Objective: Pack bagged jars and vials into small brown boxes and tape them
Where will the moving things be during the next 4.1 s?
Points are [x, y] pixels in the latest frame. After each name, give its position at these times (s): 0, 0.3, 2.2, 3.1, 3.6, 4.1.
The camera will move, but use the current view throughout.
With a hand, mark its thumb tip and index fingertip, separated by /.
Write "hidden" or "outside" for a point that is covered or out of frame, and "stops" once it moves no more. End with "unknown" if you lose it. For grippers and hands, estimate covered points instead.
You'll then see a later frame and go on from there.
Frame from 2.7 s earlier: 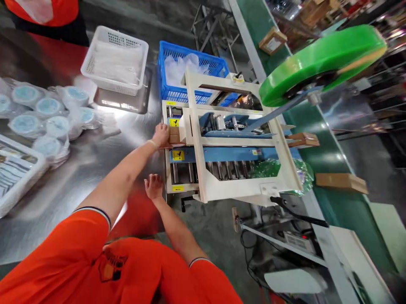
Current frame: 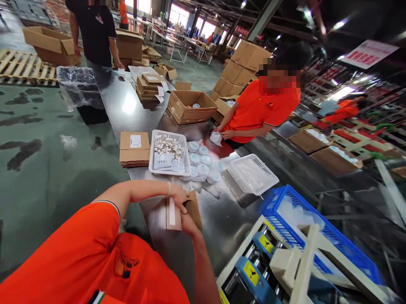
small brown cardboard box: hidden [185, 211] [181, 199] [172, 195] [183, 201] [175, 196]

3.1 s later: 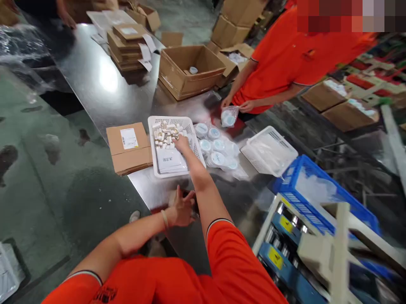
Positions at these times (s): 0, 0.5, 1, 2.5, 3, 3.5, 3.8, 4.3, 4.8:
small brown cardboard box: [188, 203] [202, 207] [191, 203] [187, 201] [195, 204] [198, 201] [190, 198] [255, 217] [308, 260]
flat white printed sachet: hidden hidden [169, 160] [187, 197] [195, 201] [196, 195] hidden hidden hidden
left hand: [193, 220]/[193, 215] [195, 219]/[196, 213] [192, 217]/[190, 214] [175, 183]/[179, 178] [185, 188]/[185, 177] [191, 196]/[189, 188] [184, 201]/[189, 184] [240, 220]/[242, 202] [268, 246]/[281, 233]
right hand: [174, 137]/[175, 139] [197, 168]/[194, 167] unknown

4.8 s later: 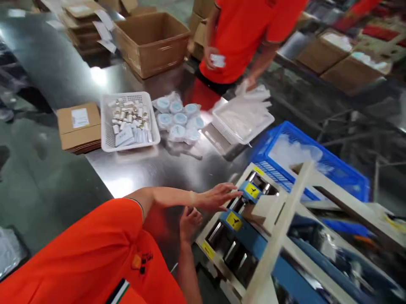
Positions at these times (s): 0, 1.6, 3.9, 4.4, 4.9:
small brown cardboard box: [79, 124] [46, 117] [155, 170] [146, 165] [147, 163]
bagged white jar with blue label: [178, 133] [178, 133] [178, 133] [178, 133] [172, 139]
left hand: [220, 207]/[234, 194] outside [147, 166]/[136, 145] [132, 171]/[145, 155] [133, 169]/[146, 154]
right hand: [179, 213]/[184, 210] [67, 117]/[86, 115] [152, 173]/[166, 169] [182, 135]/[183, 133] [166, 145]/[176, 132]

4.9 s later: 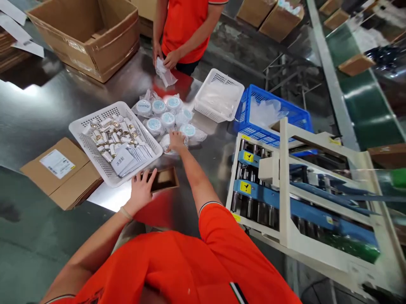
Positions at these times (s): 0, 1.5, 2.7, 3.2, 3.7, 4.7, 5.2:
small brown cardboard box: [162, 179] [173, 182] [173, 183] [180, 181] [170, 184] [164, 182] [171, 186]
flat white printed sachet: hidden hidden [145, 151] [153, 147] [143, 164] [165, 184] [172, 185]
left hand: [149, 190]/[155, 170] [176, 194]/[178, 185] [177, 195]/[179, 185] [176, 193]/[173, 186] [177, 193]/[178, 182] [155, 175]/[148, 171] unknown
right hand: [165, 150]/[169, 133] [138, 141]/[140, 137] [151, 148]/[150, 146] [157, 138]/[155, 133] [143, 150]/[143, 153] [179, 176]/[176, 173] [172, 174]/[178, 181]

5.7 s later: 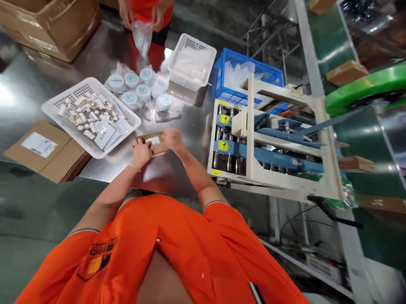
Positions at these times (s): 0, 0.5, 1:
small brown cardboard box: [154, 144] [155, 147] [216, 126]
left hand: [153, 145]/[147, 145] [162, 154]/[152, 140] [219, 128]/[210, 119]
right hand: [155, 130]/[158, 132] [161, 156]/[157, 139] [188, 157]/[188, 155]

